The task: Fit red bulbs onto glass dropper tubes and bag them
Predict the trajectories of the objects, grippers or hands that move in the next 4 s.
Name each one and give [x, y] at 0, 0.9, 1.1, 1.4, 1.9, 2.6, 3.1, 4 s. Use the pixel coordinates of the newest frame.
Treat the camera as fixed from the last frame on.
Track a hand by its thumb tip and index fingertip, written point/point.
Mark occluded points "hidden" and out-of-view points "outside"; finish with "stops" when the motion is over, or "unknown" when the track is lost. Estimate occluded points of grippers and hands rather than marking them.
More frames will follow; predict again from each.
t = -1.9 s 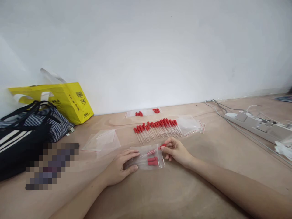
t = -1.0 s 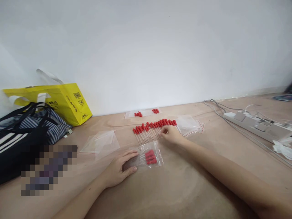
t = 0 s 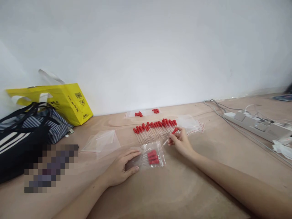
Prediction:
clear zip bag of droppers: [147, 156] [146, 157] [145, 157] [146, 157] [139, 155] [141, 146] stops
glass dropper with red bulb: [170, 137] [147, 151] [143, 152] [144, 153] hidden hidden hidden hidden
left hand: [138, 168]/[142, 154] [138, 168]/[141, 152] [138, 168]/[141, 152] [137, 168]/[141, 154] [131, 156]/[138, 155] [136, 161]/[142, 150] [134, 157]/[137, 156] [136, 156]/[139, 156]
right hand: [170, 134]/[174, 129] [154, 146]/[153, 149] [152, 146]/[154, 147] [157, 148]/[154, 143] [156, 157]/[147, 154] [152, 149]/[153, 150] [153, 149]/[152, 150] [151, 151]/[151, 153]

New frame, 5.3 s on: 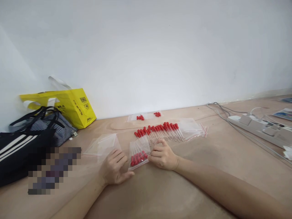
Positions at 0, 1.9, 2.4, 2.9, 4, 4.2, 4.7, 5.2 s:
clear zip bag of droppers: [139, 153] [126, 136] stops
clear zip bag: [103, 147] hidden [131, 165] [145, 173] [146, 166] [147, 168] [148, 162] [148, 162]
right hand: [150, 156]/[151, 160] [163, 160]/[160, 164] [158, 153]/[160, 158] [162, 165]/[161, 165] [166, 195]/[152, 176] [167, 194]/[153, 176] [164, 124]/[165, 123] [170, 115]/[170, 116]

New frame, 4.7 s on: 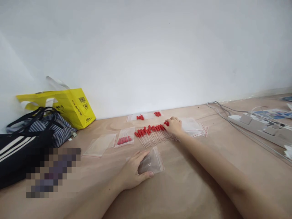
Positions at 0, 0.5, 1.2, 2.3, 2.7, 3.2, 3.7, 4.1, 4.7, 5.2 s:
clear zip bag: [149, 163] [149, 163] [151, 160] [154, 162] stops
glass dropper with red bulb: [168, 126] [172, 124] [154, 157] [153, 162] [153, 162] [154, 161] stops
glass dropper with red bulb: hidden hidden hidden [177, 128] [175, 129] [179, 144] [163, 155] [157, 162] stops
right hand: [165, 124]/[165, 123] [171, 115]/[171, 116] [159, 155]/[161, 152] [170, 123]/[171, 123] [170, 119]/[172, 121] [185, 129]/[186, 132] [171, 148]/[173, 148] [165, 159]/[163, 161] [168, 124]/[167, 123] [171, 114]/[171, 116]

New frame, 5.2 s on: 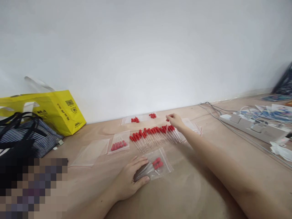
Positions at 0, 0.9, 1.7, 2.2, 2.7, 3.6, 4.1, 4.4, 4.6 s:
glass dropper with red bulb: [167, 127] [155, 157] [151, 163] [150, 163] [150, 162] hidden hidden hidden hidden
glass dropper with red bulb: hidden hidden hidden [167, 130] [176, 141] [158, 155] [151, 159] stops
left hand: [148, 179]/[150, 162] [147, 178]/[145, 151] [147, 179]/[146, 156] [148, 180]/[148, 160] stops
right hand: [166, 117]/[167, 119] [162, 148]/[164, 149] [163, 140]/[164, 144] [161, 127]/[162, 127] [181, 125]/[181, 129] [166, 149]/[165, 146] [162, 156]/[161, 148] [161, 157]/[161, 150] [162, 157]/[158, 149]

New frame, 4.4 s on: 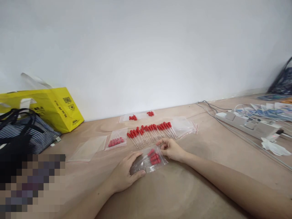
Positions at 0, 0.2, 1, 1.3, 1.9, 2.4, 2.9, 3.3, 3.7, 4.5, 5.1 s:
clear zip bag: [148, 161] [148, 160] [149, 161] [149, 161] [148, 160] [147, 161] [147, 161] [145, 164] [141, 161] [137, 158] [142, 157]
glass dropper with red bulb: hidden hidden [158, 128] [168, 128] [166, 150] [157, 159] [151, 165] [143, 171] hidden hidden hidden
left hand: [144, 171]/[144, 154] [143, 171]/[144, 154] [143, 173]/[144, 156] [143, 172]/[144, 155] [142, 173]/[144, 155] [143, 175]/[145, 155] [143, 174]/[144, 155] [141, 171]/[145, 156] [131, 160]/[137, 154] [136, 177]/[139, 178] [145, 179]/[144, 171]
right hand: [157, 153]/[157, 146] [158, 153]/[155, 145] [158, 129]/[156, 125] [165, 124]/[166, 115] [170, 139]/[172, 139] [165, 158]/[164, 159] [160, 166]/[163, 164] [156, 172]/[163, 167] [161, 159]/[156, 153] [153, 162]/[152, 163] [158, 154]/[157, 155]

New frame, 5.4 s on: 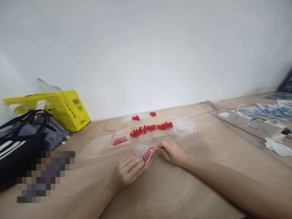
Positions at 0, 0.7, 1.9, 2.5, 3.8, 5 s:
clear zip bag: [144, 154] [143, 151] [142, 150] [142, 150] [127, 151] [123, 135]
left hand: [142, 167]/[146, 165] [138, 164]/[142, 163] [146, 158]/[149, 158] [145, 159]/[149, 159] [126, 142]/[123, 137] [98, 151]/[95, 152]
right hand: [159, 149]/[158, 150] [159, 152]/[157, 153] [155, 156]/[156, 156] [154, 157]/[154, 157] [151, 167]/[148, 163] [153, 162]/[153, 161]

